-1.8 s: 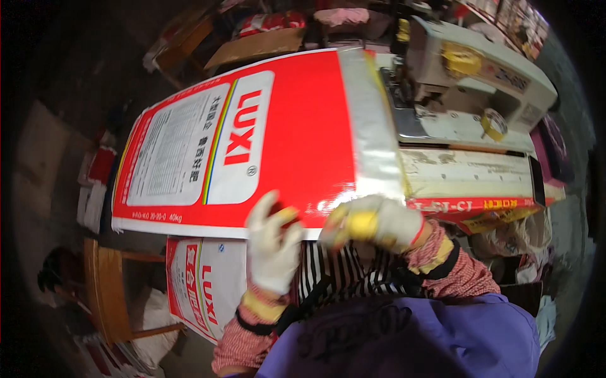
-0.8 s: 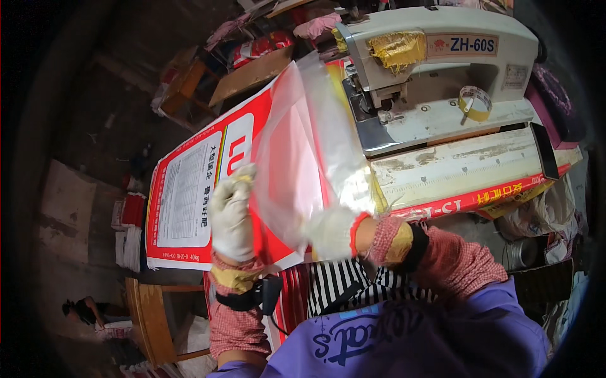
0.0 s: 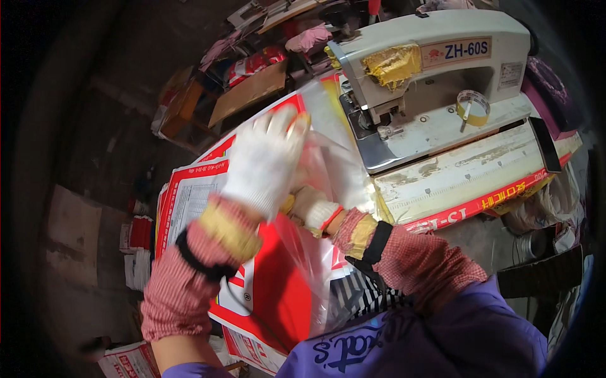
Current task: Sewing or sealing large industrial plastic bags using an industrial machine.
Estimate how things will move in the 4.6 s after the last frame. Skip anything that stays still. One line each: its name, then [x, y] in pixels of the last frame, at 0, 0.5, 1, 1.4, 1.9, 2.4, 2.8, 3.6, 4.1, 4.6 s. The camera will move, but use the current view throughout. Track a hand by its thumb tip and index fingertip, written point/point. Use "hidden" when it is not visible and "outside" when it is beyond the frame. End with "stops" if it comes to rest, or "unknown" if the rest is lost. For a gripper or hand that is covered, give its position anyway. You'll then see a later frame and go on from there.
red and white LUXI bag with clear liner: [256, 255] [264, 254] [286, 207] [285, 214] [278, 229] [323, 236] [317, 238] [308, 210] [315, 187] [293, 182]
left hand: [303, 162]/[307, 137] [293, 118]/[289, 113] [244, 5]/[228, 14] [250, 21]/[234, 30] [224, 32]/[219, 36] [338, 115]/[341, 111] [346, 123]/[348, 123] [315, 90]/[315, 87] [375, 218]/[375, 204] [303, 285]/[279, 249]
right hand: [271, 202]/[277, 184] [274, 239]/[268, 221] [328, 245]/[318, 242] [396, 197]/[398, 162] [339, 215]/[343, 206] [438, 254]/[433, 249] [439, 257]/[438, 255] [378, 158]/[380, 159] [375, 153]/[377, 162] [376, 159]/[378, 166]

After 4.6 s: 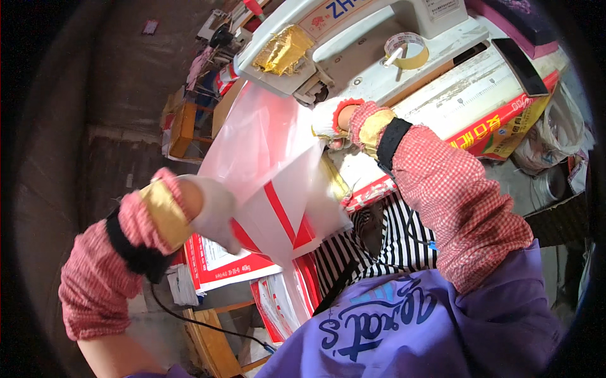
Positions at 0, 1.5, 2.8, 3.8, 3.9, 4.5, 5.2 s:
red and white LUXI bag with clear liner: [256, 175] [254, 149] [262, 183] [202, 142] [198, 147] [212, 235] [241, 318]
left hand: [238, 253]/[228, 230] [244, 259]/[242, 257] [275, 164]/[286, 156] [239, 191]/[244, 190] [226, 198]/[231, 196] [225, 286]/[235, 276] [310, 355]/[313, 349]
right hand: [319, 136]/[326, 142] [315, 144]/[318, 144] [329, 155]/[335, 156] [299, 142]/[293, 126] [292, 144]/[287, 131] [284, 281]/[283, 281] [274, 235]/[276, 239]

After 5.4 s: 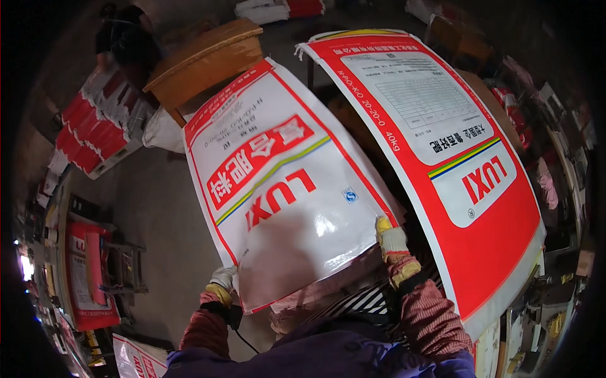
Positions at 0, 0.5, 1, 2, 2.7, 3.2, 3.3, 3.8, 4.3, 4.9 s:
red and white LUXI bag with clear liner: [279, 189] [309, 192] [419, 336] stops
red and white LUXI bag with clear liner: [450, 156] [450, 156] [450, 156] [468, 178] [466, 177] [454, 178] [448, 177] [422, 195] [408, 193] [443, 184]
left hand: [237, 268]/[238, 268] [237, 257]/[236, 256] [233, 251]/[213, 238] [498, 285]/[497, 285] [511, 256]/[507, 256] [444, 314]/[441, 316] [396, 331]/[397, 333] [540, 273]/[543, 273] [539, 243]/[539, 239] unknown
right hand: [375, 217]/[379, 230] [392, 217]/[385, 220] [392, 304]/[386, 293] [498, 291]/[495, 288] [479, 301]/[488, 292] [520, 249]/[517, 245] [528, 247]/[523, 242] [506, 262]/[506, 253] [486, 253]/[488, 236] [462, 341]/[462, 332]

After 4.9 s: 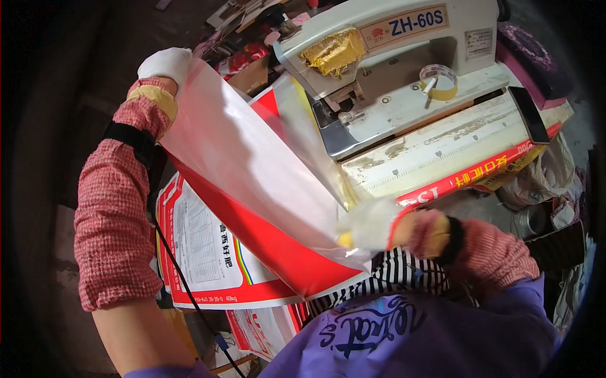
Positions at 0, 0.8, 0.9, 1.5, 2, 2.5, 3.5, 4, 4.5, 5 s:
red and white LUXI bag with clear liner: [256, 203] [257, 201] [249, 199] [310, 228] [308, 228] [305, 209] [269, 191] [261, 174] [249, 172] [250, 143]
left hand: [183, 57]/[182, 57] [204, 49]/[194, 56] [196, 51]/[190, 57] [301, 100]/[306, 96] [308, 114]/[316, 108] [312, 96]/[306, 94] [318, 195]/[326, 193] [317, 295]/[320, 297] [307, 291]/[299, 266] [304, 234]/[302, 210]
right hand: [349, 241]/[348, 231] [292, 212]/[296, 201] [278, 213]/[282, 200] [409, 228]/[406, 217] [413, 251]/[412, 229] [390, 221]/[388, 192] [342, 148]/[341, 150] [346, 162]/[349, 161] [340, 165]/[342, 157] [341, 153]/[344, 149]

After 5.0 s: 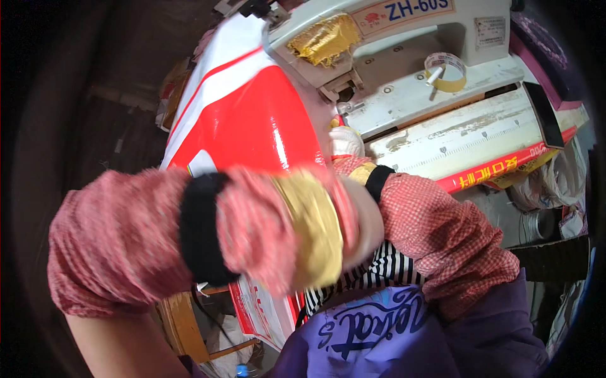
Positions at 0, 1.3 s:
red and white LUXI bag with clear liner: [246, 137] [254, 114]
left hand: [286, 235]/[287, 210] [312, 220]/[315, 216]
right hand: [336, 147]/[340, 143] [300, 138]/[300, 136]

